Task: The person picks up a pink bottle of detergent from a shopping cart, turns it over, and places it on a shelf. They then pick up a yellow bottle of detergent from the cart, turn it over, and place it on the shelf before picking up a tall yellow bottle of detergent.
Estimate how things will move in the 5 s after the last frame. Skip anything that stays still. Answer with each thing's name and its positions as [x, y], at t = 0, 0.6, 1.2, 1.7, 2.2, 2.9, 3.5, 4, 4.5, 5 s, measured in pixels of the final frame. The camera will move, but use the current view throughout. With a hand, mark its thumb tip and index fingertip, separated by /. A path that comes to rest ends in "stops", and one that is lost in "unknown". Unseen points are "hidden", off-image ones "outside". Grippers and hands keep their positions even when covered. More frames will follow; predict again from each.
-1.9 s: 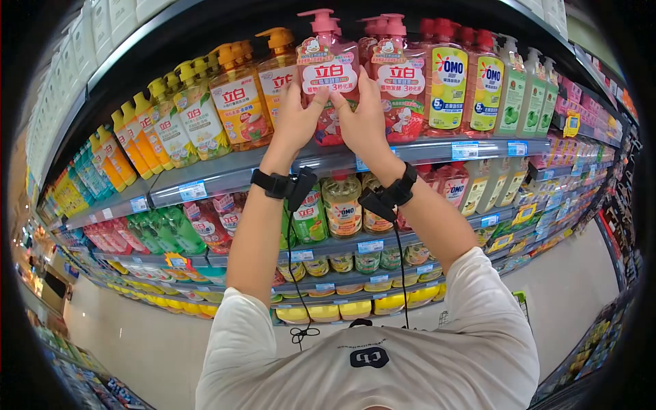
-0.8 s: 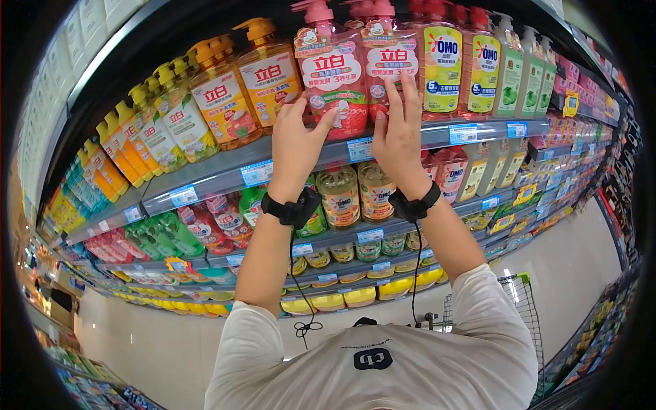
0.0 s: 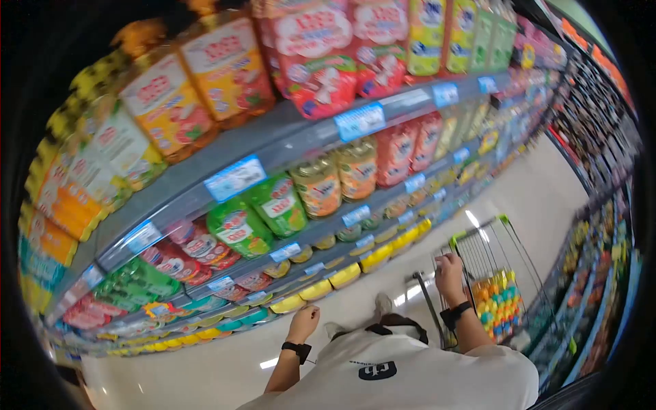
orange-yellow detergent pump bottle: [474, 290] [474, 290] [474, 290] [474, 290] [474, 294] [481, 295] [519, 285] [560, 258] [591, 252] [591, 257]
left hand: [319, 313]/[318, 309] [418, 287]/[414, 282] [466, 283]/[466, 282] [494, 263]/[491, 265] [464, 294]/[473, 288] [475, 293]/[484, 292] [514, 280]/[521, 288] [564, 261]/[562, 256] [591, 250]/[592, 227] [591, 250]/[591, 232]
right hand: [440, 269]/[438, 259] [482, 338]/[487, 338] [489, 336]/[488, 336] [503, 301]/[499, 301] [490, 289]/[482, 291] [491, 293]/[486, 294] [532, 292]/[530, 286] [559, 268]/[565, 263] [594, 262]/[592, 254] [593, 268]/[592, 260]

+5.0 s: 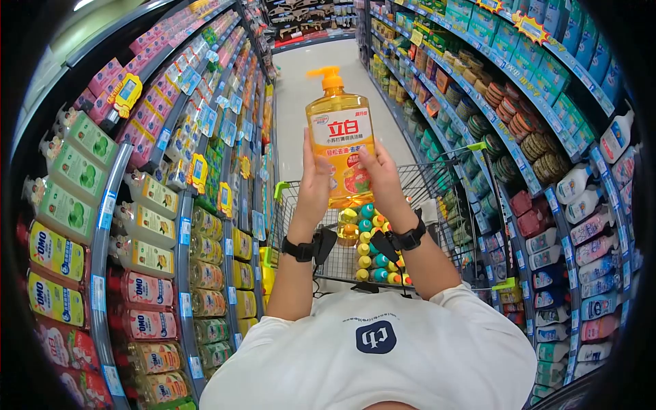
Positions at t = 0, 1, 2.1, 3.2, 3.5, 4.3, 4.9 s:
orange-yellow detergent pump bottle: [341, 146] [331, 140] [330, 151] [338, 157] [339, 157] [343, 160] [330, 166]
left hand: [321, 154]/[307, 129] [341, 152]/[318, 131] [304, 156]/[325, 148] unknown
right hand: [360, 150]/[353, 136] [376, 148]/[366, 128] [369, 152]/[378, 130] [367, 153]/[359, 134] [369, 153]/[360, 135] [370, 155]/[362, 139] [351, 167]/[351, 141]

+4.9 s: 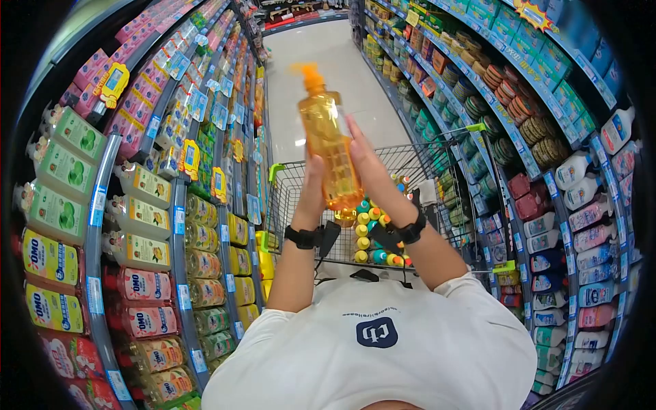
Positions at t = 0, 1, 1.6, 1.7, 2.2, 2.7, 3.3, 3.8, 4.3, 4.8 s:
orange-yellow detergent pump bottle: [331, 146] [342, 140] [333, 138] [331, 139] [335, 170] [334, 221] [206, 368] outside hidden hidden
left hand: [313, 155]/[327, 133] [324, 150]/[298, 116] [313, 146]/[313, 133] [314, 147]/[310, 131] [319, 163]/[300, 144] [324, 224]/[305, 212] [234, 409]/[193, 402] unknown
right hand: [354, 146]/[352, 120] [359, 142]/[338, 138] [339, 145]/[348, 122] [340, 145]/[348, 121] [344, 154]/[351, 130] [348, 203]/[332, 190] [229, 393]/[192, 368] unknown

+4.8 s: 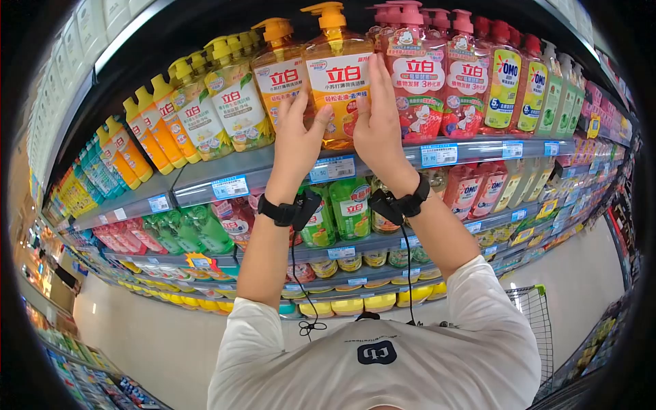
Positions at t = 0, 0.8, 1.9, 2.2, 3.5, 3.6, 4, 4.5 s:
orange-yellow detergent pump bottle: [498, 356] [498, 356] [498, 356] [495, 358] [549, 341] [548, 348] [569, 351] [585, 361]
left hand: [329, 108]/[309, 84] [394, 253]/[398, 248] [502, 349]/[514, 346] [498, 355]/[511, 353] [570, 333]/[573, 323] [559, 344]/[561, 334] [579, 348]/[580, 343] [600, 338]/[602, 331]
right hand: [363, 99]/[376, 60] [443, 281]/[444, 270] [503, 370]/[513, 369] [504, 365]/[513, 363] [551, 344]/[561, 343] [556, 346]/[564, 347] [579, 357]/[580, 357] [588, 367]/[592, 361]

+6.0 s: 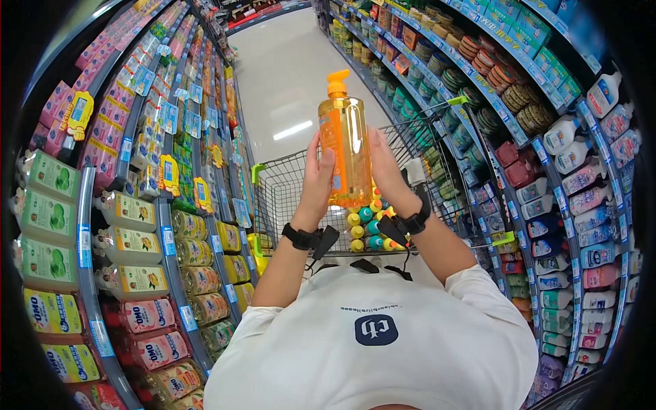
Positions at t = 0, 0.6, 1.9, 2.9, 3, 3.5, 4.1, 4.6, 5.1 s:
orange-yellow detergent pump bottle: [345, 147] [347, 145] [344, 143] [328, 182] [318, 204] [279, 360] outside outside hidden
left hand: [330, 149]/[326, 132] [314, 150]/[318, 132] [321, 151]/[329, 142] [331, 213]/[289, 185] [337, 240]/[289, 212] [299, 370]/[255, 370] outside outside unknown
right hand: [368, 133]/[359, 124] [375, 138]/[352, 135] [367, 140]/[340, 139] [350, 197]/[325, 159] [352, 227]/[317, 180] [307, 366]/[259, 354] outside unknown

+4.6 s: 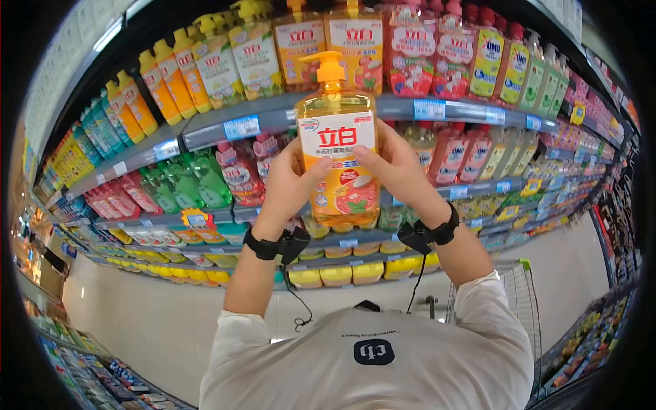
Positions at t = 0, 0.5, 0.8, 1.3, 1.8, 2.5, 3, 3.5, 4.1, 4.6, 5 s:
orange-yellow detergent pump bottle: [339, 152] [302, 77] [286, 40] [294, 50] [295, 50] [300, 57] [300, 57] [300, 57] hidden hidden hidden
left hand: [330, 159]/[325, 138] [291, 84]/[282, 68] [279, 49]/[266, 32] [285, 58]/[275, 47] [290, 74]/[266, 54] [289, 126]/[280, 109] [358, 263]/[361, 259] [474, 309]/[474, 307] [503, 315]/[508, 308] [495, 324]/[508, 318] [498, 322]/[507, 318]
right hand: [356, 147]/[352, 121] [321, 70]/[325, 49] [302, 42]/[321, 13] [308, 51]/[320, 21] [306, 78]/[303, 48] [334, 124]/[327, 103] [453, 307]/[458, 301] [484, 359]/[487, 359] [490, 354]/[494, 358] [498, 323]/[498, 331] [489, 327]/[498, 332]

